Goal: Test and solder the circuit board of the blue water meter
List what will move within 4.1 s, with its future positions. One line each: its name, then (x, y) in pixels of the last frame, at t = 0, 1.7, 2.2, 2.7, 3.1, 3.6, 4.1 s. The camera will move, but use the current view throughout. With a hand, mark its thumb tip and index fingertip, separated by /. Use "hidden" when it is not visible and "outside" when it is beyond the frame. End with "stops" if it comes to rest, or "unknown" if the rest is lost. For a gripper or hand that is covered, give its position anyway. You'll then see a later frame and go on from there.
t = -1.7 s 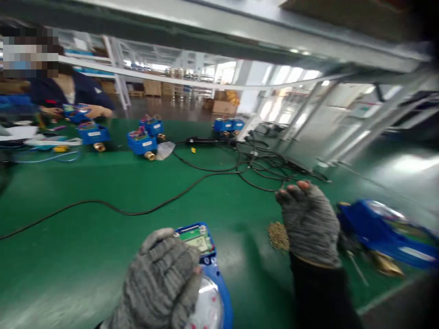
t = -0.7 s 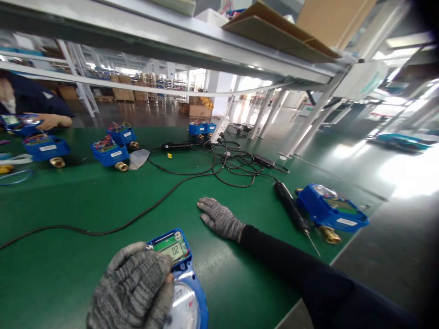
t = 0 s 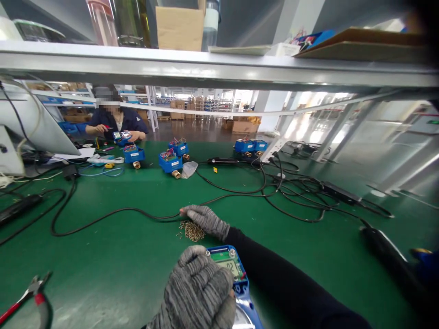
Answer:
blue water meter with open LCD board: (232, 292) hidden hidden (236, 296) (239, 298) (235, 289) (234, 297)
black electric screwdriver: (396, 262) (396, 262) (396, 262) (378, 247) (294, 181) (242, 186) (342, 182)
long black power cable: (177, 216) (217, 202) (210, 210) stops
right hand: (189, 212)/(182, 212) (222, 198)/(219, 197) (290, 202)/(288, 195) (348, 208)/(344, 214) (295, 167)/(288, 164) (239, 172)/(239, 177) (346, 157)/(321, 160)

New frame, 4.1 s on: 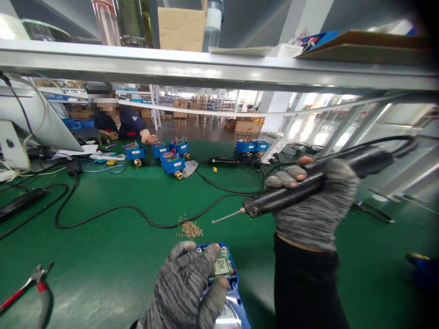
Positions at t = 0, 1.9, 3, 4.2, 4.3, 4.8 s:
blue water meter with open LCD board: (223, 292) (213, 327) (188, 302) stops
black electric screwdriver: (317, 184) (328, 211) (270, 177) (258, 182) stops
left hand: (216, 276)/(216, 252) (212, 292)/(221, 271) (160, 227)/(162, 218) (186, 236)/(186, 225) (185, 237)/(188, 230) (186, 239)/(190, 239)
right hand: (335, 161)/(312, 163) (296, 198)/(270, 190) (268, 164)/(260, 166) (268, 164)/(254, 166) stops

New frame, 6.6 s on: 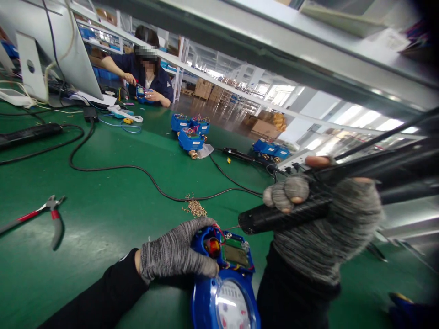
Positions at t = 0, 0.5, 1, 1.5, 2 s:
blue water meter with open LCD board: (225, 279) (233, 299) (242, 307) (242, 302) (245, 302)
black electric screwdriver: (340, 196) (301, 231) (312, 251) (331, 281) (331, 281)
left hand: (219, 280)/(221, 232) (214, 237)/(212, 230) (207, 230)/(205, 223) (202, 230)/(205, 224) (205, 232)/(209, 227)
right hand: (364, 172)/(313, 164) (284, 220)/(291, 214) (272, 230)/(267, 220) (244, 247)/(229, 233) (245, 248)/(229, 236)

